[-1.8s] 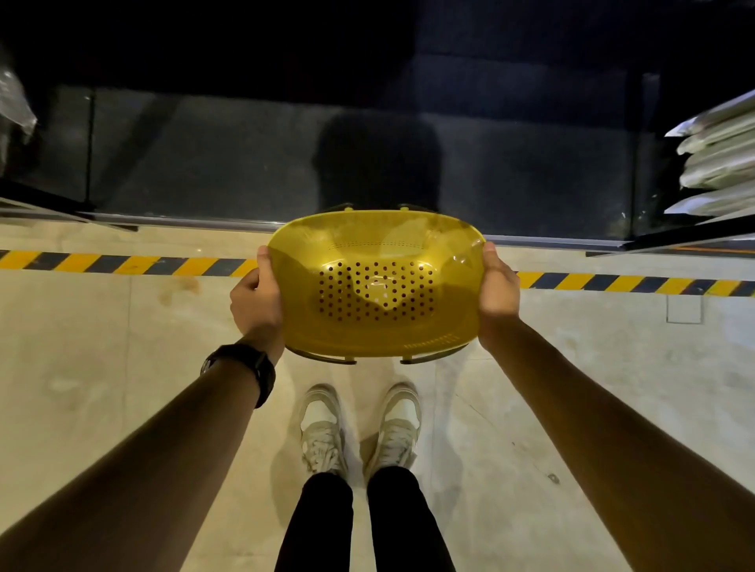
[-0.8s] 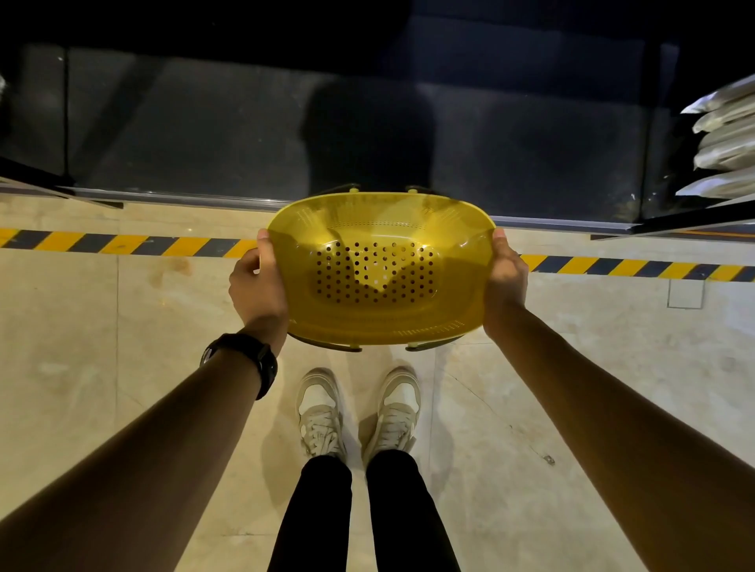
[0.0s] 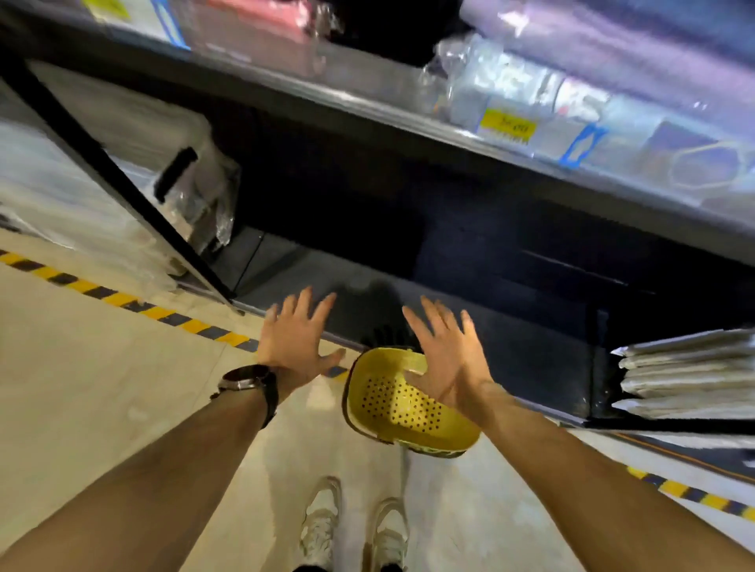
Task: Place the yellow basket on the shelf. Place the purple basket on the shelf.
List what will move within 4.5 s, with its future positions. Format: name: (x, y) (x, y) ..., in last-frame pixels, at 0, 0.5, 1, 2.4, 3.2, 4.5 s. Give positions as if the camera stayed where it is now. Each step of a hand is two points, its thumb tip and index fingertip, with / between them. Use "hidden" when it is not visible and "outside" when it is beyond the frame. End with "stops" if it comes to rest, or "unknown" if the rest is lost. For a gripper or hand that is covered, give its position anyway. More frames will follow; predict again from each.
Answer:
left hand: (345, 349)/(330, 291) (138, 407)/(61, 297) unknown
right hand: (397, 367)/(407, 302) (280, 380)/(265, 259) unknown

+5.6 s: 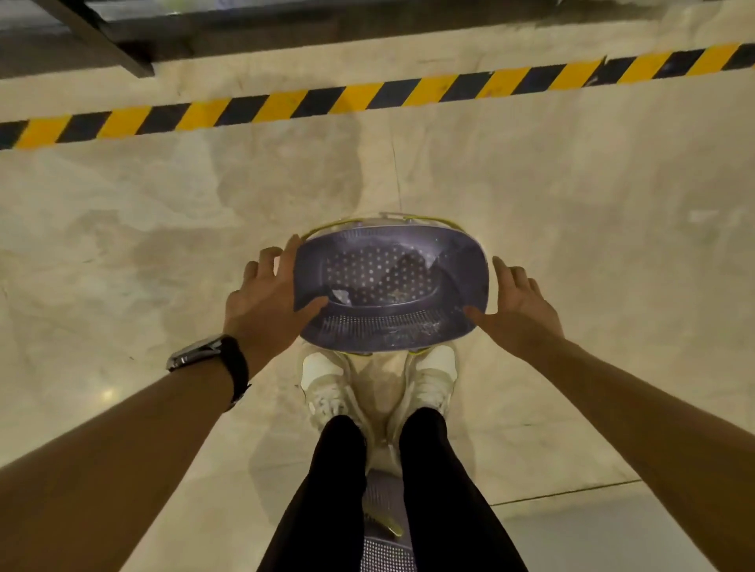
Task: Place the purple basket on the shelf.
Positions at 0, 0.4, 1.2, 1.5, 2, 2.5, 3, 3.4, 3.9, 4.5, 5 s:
purple perforated basket: (390, 287) (385, 288) (457, 254) (652, 229) hidden hidden hidden hidden hidden hidden hidden
left hand: (325, 297)/(294, 238) (281, 262)/(302, 274) (286, 142)/(302, 208) unknown
right hand: (462, 306)/(498, 257) (481, 260)/(467, 269) (657, 223)/(602, 261) outside unknown

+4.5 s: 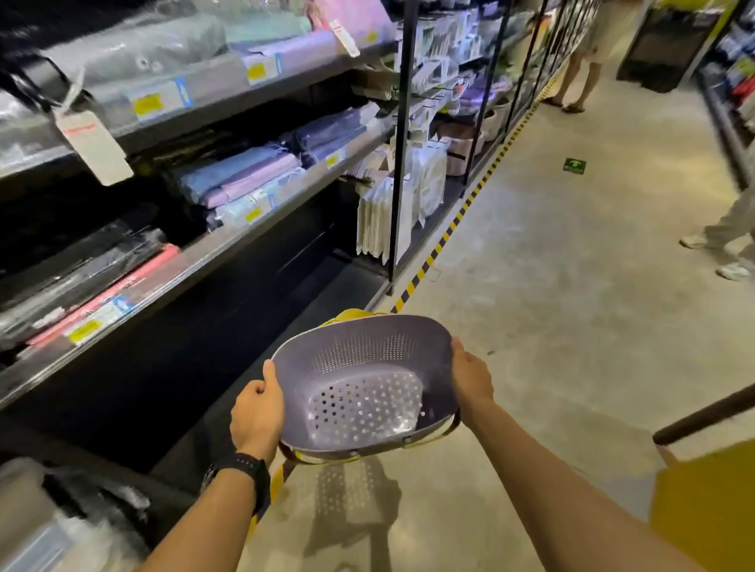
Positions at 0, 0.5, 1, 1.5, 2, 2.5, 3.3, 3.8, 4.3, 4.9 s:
purple perforated basket: (365, 387) (350, 293) (348, 267) (337, 301) (342, 327) (344, 334) (345, 333) (345, 333) hidden hidden
left hand: (263, 361)/(275, 400) (271, 293)/(287, 322) (285, 283)/(305, 307) (289, 328)/(305, 343) (305, 361)/(316, 363) (305, 364)/(315, 370) (286, 327)/(262, 334) (252, 346)/(202, 361) outside outside
right hand: (456, 338)/(441, 359) (414, 252)/(406, 274) (378, 234)/(378, 252) (357, 267)/(359, 278) (358, 292)/(360, 303) (360, 302)/(361, 312) (307, 286)/(303, 271) (263, 298)/(229, 279) (283, 461)/(209, 461) outside

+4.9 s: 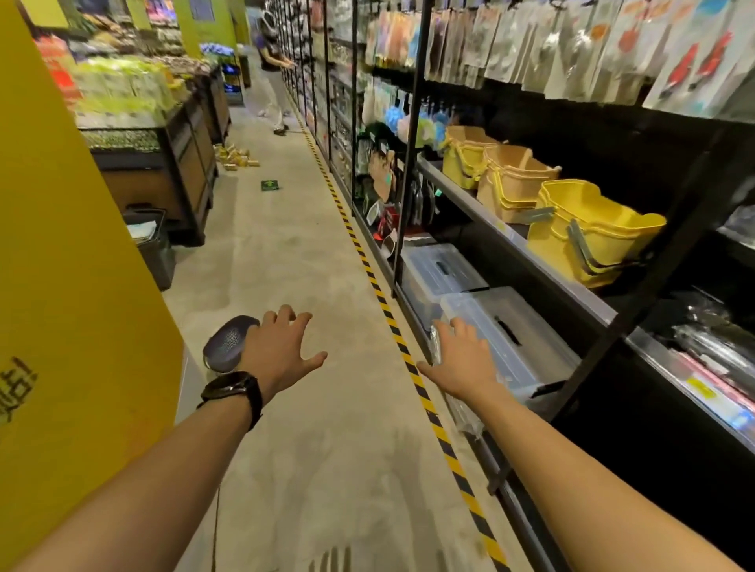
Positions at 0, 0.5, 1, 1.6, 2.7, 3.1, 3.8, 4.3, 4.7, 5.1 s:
purple perforated basket: (229, 343) (229, 343) (229, 343) (229, 343) (229, 343) (229, 343) (232, 341) (231, 339) (226, 330) (213, 304)
left hand: (327, 351)/(307, 313) (305, 301)/(285, 281) (261, 248)/(241, 234) (232, 241)/(208, 237) (209, 267)/(191, 272) (226, 306)/(210, 311) (213, 355)/(215, 366) (203, 358)/(214, 357) (197, 350)/(210, 353) (182, 323)/(197, 323)
right hand: (413, 360)/(435, 322) (359, 299)/(369, 273) (306, 255)/(314, 236) (261, 232)/(258, 220) (240, 258)/(232, 256) (252, 287)/(245, 283) (246, 322)/(250, 322) (243, 316)/(251, 324) (238, 307)/(238, 313) (223, 281)/(224, 287)

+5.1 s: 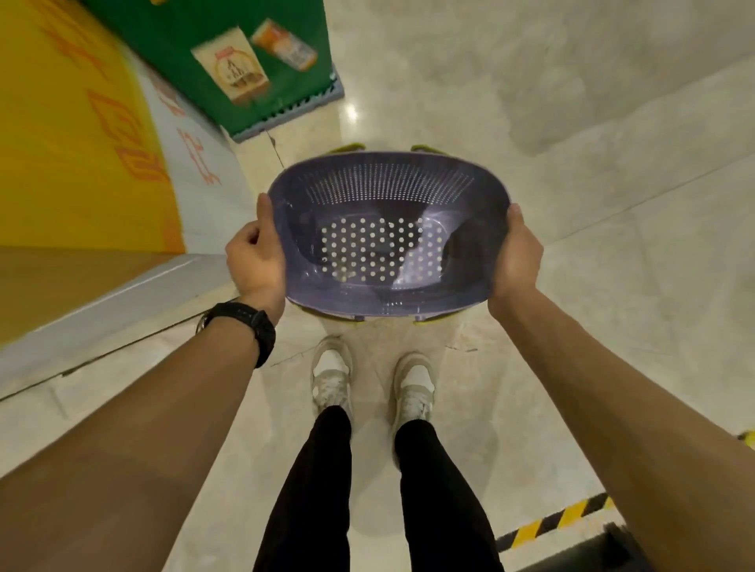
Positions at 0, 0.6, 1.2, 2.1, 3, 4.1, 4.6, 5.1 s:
purple perforated basket: (388, 235) (337, 383) outside hidden hidden outside outside outside
left hand: (266, 197)/(284, 239) outside/(21, 518) unknown
right hand: (507, 210)/(482, 226) (611, 268)/(532, 280) unknown

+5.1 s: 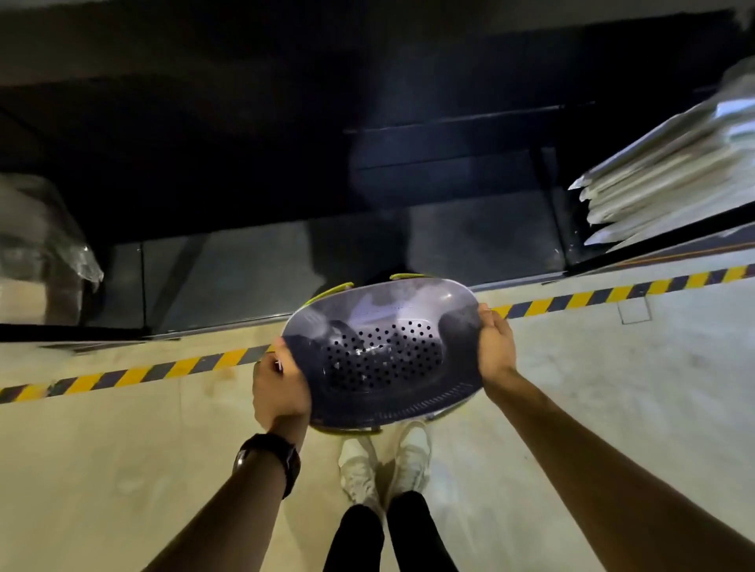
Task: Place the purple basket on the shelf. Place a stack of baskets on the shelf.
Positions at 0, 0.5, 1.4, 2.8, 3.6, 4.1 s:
yellow perforated basket: (366, 365) (366, 365) (366, 365) (384, 320) stops
purple perforated basket: (414, 307) (414, 307) (414, 307) (385, 256) (390, 253) (391, 248)
stack of yellow and purple baskets: (367, 359) (367, 359) (367, 359) (380, 331) (386, 329) (383, 337)
left hand: (275, 344)/(293, 359) (274, 342)/(296, 365) (359, 530)/(315, 479) (363, 398)/(330, 371) (368, 385)/(338, 359) (365, 397)/(331, 373)
right hand: (483, 306)/(469, 312) (481, 305)/(468, 312) (524, 463)/(557, 412) (406, 386)/(424, 348) (399, 383)/(409, 354) (399, 394)/(420, 355)

